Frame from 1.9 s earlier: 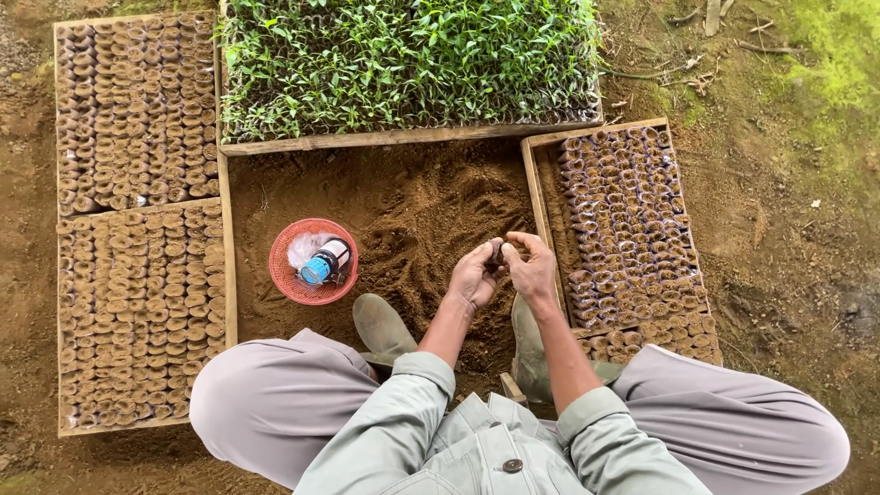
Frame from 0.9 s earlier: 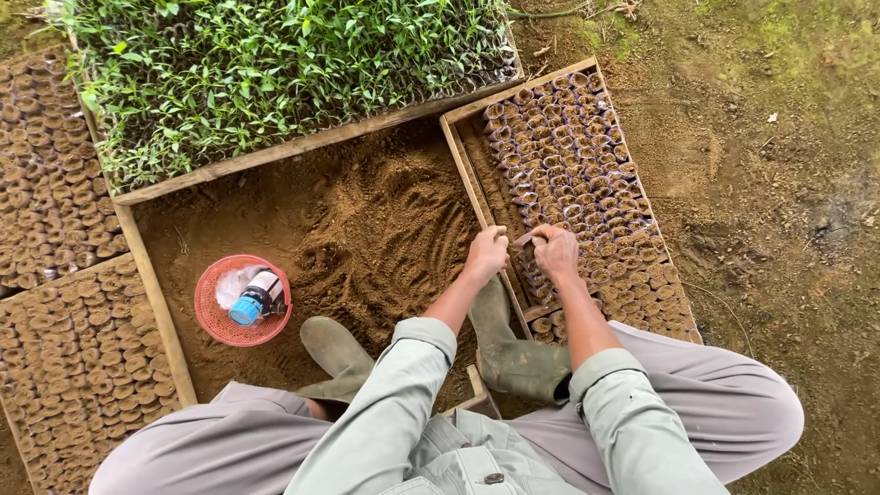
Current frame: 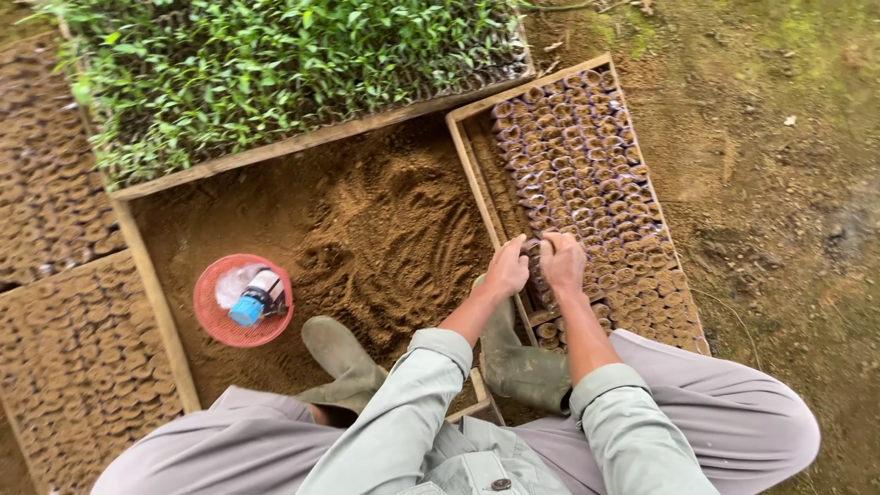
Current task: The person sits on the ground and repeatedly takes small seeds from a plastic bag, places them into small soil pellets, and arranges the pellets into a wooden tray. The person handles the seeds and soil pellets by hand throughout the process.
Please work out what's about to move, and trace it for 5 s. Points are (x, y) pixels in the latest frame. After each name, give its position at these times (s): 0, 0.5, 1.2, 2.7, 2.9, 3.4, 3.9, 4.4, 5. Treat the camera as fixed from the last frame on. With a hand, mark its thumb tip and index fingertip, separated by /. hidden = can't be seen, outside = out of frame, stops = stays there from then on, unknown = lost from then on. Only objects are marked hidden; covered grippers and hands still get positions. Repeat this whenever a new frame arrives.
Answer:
small clear plastic bag: hidden hidden hidden hidden hidden (282, 279) (289, 280) (320, 248) (336, 250)
small clear plastic bag: hidden hidden hidden hidden hidden hidden hidden (243, 263) (179, 321)
left hand: (523, 257)/(523, 237) (412, 281)/(418, 292) (348, 287)/(371, 293) (312, 306)/(311, 298) (292, 308)/(292, 303) (280, 297)/(290, 295) (287, 296)/(297, 298) (293, 274)/(291, 275) (332, 254)/(341, 254)
right hand: (545, 241)/(544, 236) (441, 281)/(434, 277) (403, 284)/(420, 284) (275, 270)/(275, 274) (281, 261)/(282, 268) (284, 268)/(289, 278) (283, 273)/(286, 271) (319, 237)/(325, 239) (335, 243)/(338, 243)

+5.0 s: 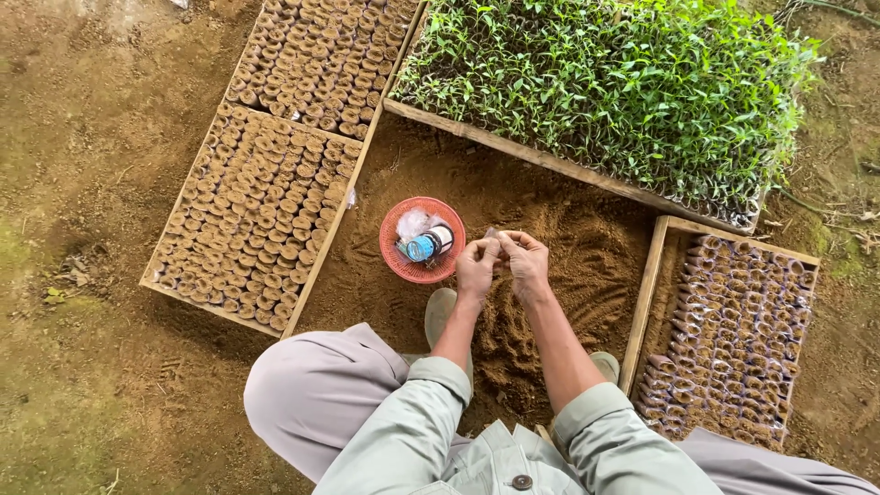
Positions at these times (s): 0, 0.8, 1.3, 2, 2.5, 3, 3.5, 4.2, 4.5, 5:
small clear plastic bag: (492, 237) (493, 253) (486, 260) (431, 260) (400, 251) (400, 246) (426, 238) (448, 233) (513, 239) (547, 268)
small clear plastic bag: (351, 197) (351, 197) hidden hidden (374, 211) (372, 201) (450, 215) hidden hidden hidden
left hand: (487, 237)/(489, 241) (494, 248)/(495, 254) (478, 256)/(480, 260) (433, 251)/(439, 255) (395, 243)/(404, 243) (394, 241)/(403, 243) (428, 229)/(429, 226) (455, 227)/(459, 228) (502, 232)/(513, 243) (540, 255)/(544, 271)
right hand: (500, 232)/(500, 233) (499, 250)/(500, 249) (491, 251)/(491, 254) (424, 199)/(426, 196) (383, 211)/(386, 203) (379, 201)/(381, 204) (463, 223)/(469, 225) (483, 228)/(476, 224) (532, 232)/(523, 233) (559, 262)/(557, 261)

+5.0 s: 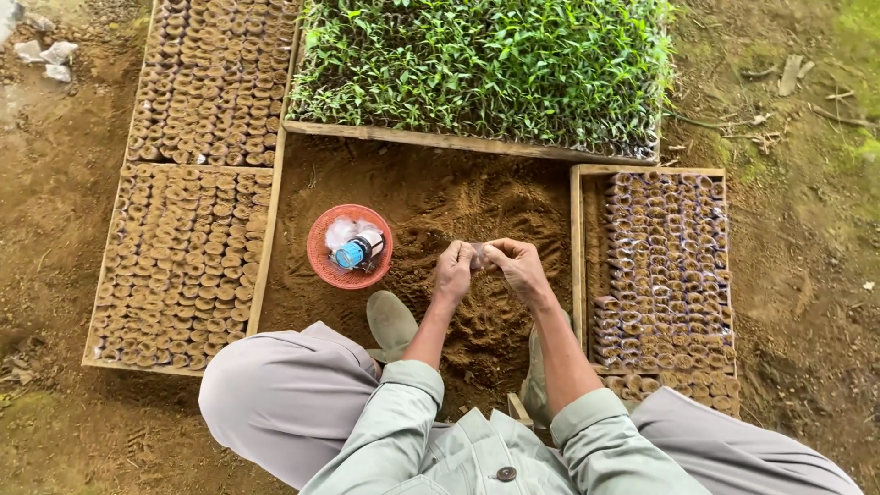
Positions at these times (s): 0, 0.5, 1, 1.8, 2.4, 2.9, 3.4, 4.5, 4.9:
small clear plastic bag: (477, 254) (484, 260) (481, 264) (474, 268) (382, 203) (382, 203) (382, 203) (419, 207) (474, 242)
left hand: (468, 244)/(475, 258) (476, 245)/(482, 255) (475, 252)/(479, 258) (471, 254)/(477, 254) (449, 249)/(460, 251) (427, 250)/(429, 254) (409, 252)/(414, 254) (425, 253)/(430, 252) (471, 237)/(482, 238)
right hand: (482, 246)/(481, 246) (490, 255)/(487, 258) (482, 263)/(488, 262) (470, 266)/(480, 252) (461, 317)/(462, 290) (460, 272)/(460, 273) (395, 219)/(394, 206) (429, 224)/(428, 224) (481, 247)/(480, 245)

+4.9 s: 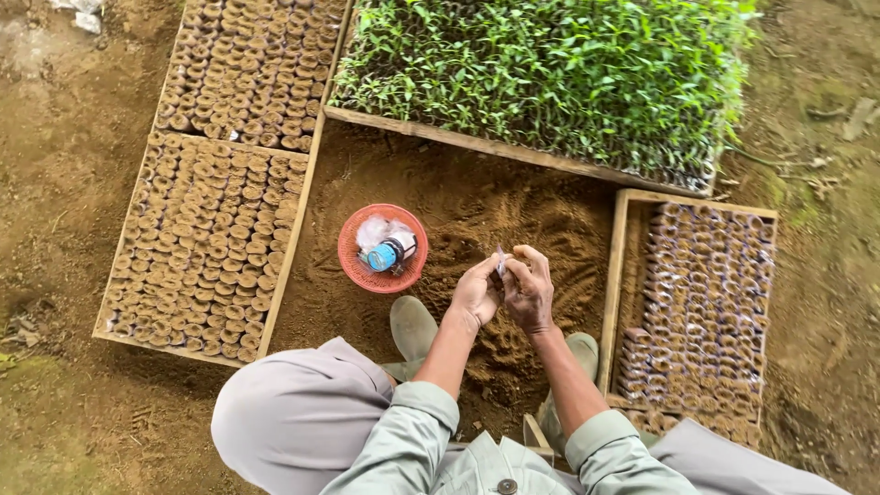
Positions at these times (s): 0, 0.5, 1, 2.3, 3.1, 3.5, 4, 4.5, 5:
small clear plastic bag: (500, 263) (511, 284) (515, 295) (517, 292) (524, 293) (524, 291) (504, 279) (499, 275) (498, 272)
left hand: (495, 252)/(505, 254) (505, 264)/(502, 267) (505, 268)/(508, 269) (505, 273)/(504, 277) (520, 273)/(522, 280) (511, 276)/(513, 281) (500, 271)/(498, 274) (492, 265)/(493, 267) (486, 262)/(490, 264)
right hand: (505, 266)/(504, 264) (535, 285)/(530, 284) (521, 292)/(523, 292) (527, 291)/(532, 288) (530, 288)/(532, 291) (543, 281)/(546, 273) (494, 339)/(492, 319) (510, 312)/(519, 292) (477, 325)/(488, 304)

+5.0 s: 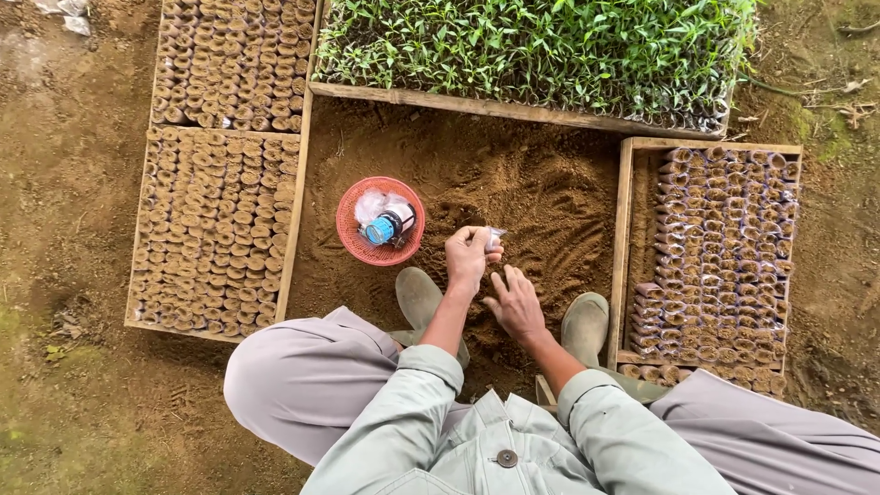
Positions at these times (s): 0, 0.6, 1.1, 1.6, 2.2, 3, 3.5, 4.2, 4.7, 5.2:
small clear plastic bag: (492, 238) (493, 241) (497, 247) (498, 249) (491, 255) (495, 254) (494, 254) (491, 258) (361, 198) (361, 198)
left hand: (483, 230)/(488, 232) (486, 229)/(490, 231) (491, 232)/(496, 232) (492, 233)/(499, 234) (494, 235)/(498, 238) (492, 237)/(496, 240) (490, 240)/(493, 241) (491, 241)/(493, 244) (467, 238)/(468, 240) (418, 234)/(415, 233)
right hand: (483, 295)/(493, 273) (533, 251)/(530, 252) (509, 249)/(520, 246) (528, 237)/(526, 235) (519, 240)/(517, 237) (512, 258)/(518, 250) (504, 255)/(510, 250) (507, 246)/(510, 247) (503, 245)/(505, 249) (477, 231)/(480, 228)

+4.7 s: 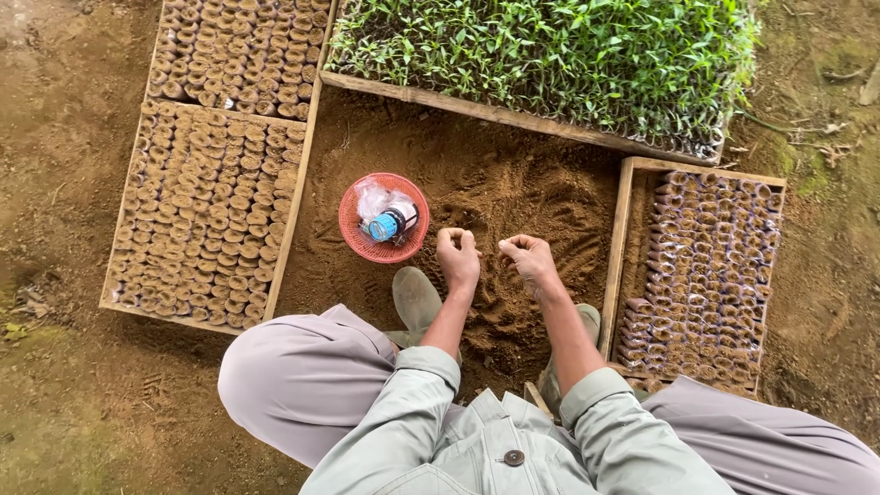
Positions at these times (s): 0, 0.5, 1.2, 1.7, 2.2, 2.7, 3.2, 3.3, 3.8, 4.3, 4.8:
small clear plastic bag: hidden hidden (445, 195) (502, 215) (517, 231) (537, 231) (541, 225) (538, 226) (539, 227) (543, 223) (537, 220)
left hand: (466, 233)/(466, 236) (416, 225)/(414, 223) (440, 216)/(443, 213) (488, 209)/(494, 212) (506, 220)/(509, 223) (520, 224)/(522, 225) (541, 227)/(538, 231) (538, 228)/(537, 235) (533, 236)/(526, 213) (538, 239)/(539, 215) (533, 230)/(526, 212)
right hand: (501, 243)/(502, 247) (475, 227)/(476, 224) (451, 206)/(454, 197) (519, 216)/(520, 208) (517, 236)/(523, 221) (548, 228)/(549, 228) (543, 225)/(548, 229) (543, 224)/(547, 226) (547, 223)/(549, 225) (545, 223)/(550, 229) (544, 229)/(543, 228)

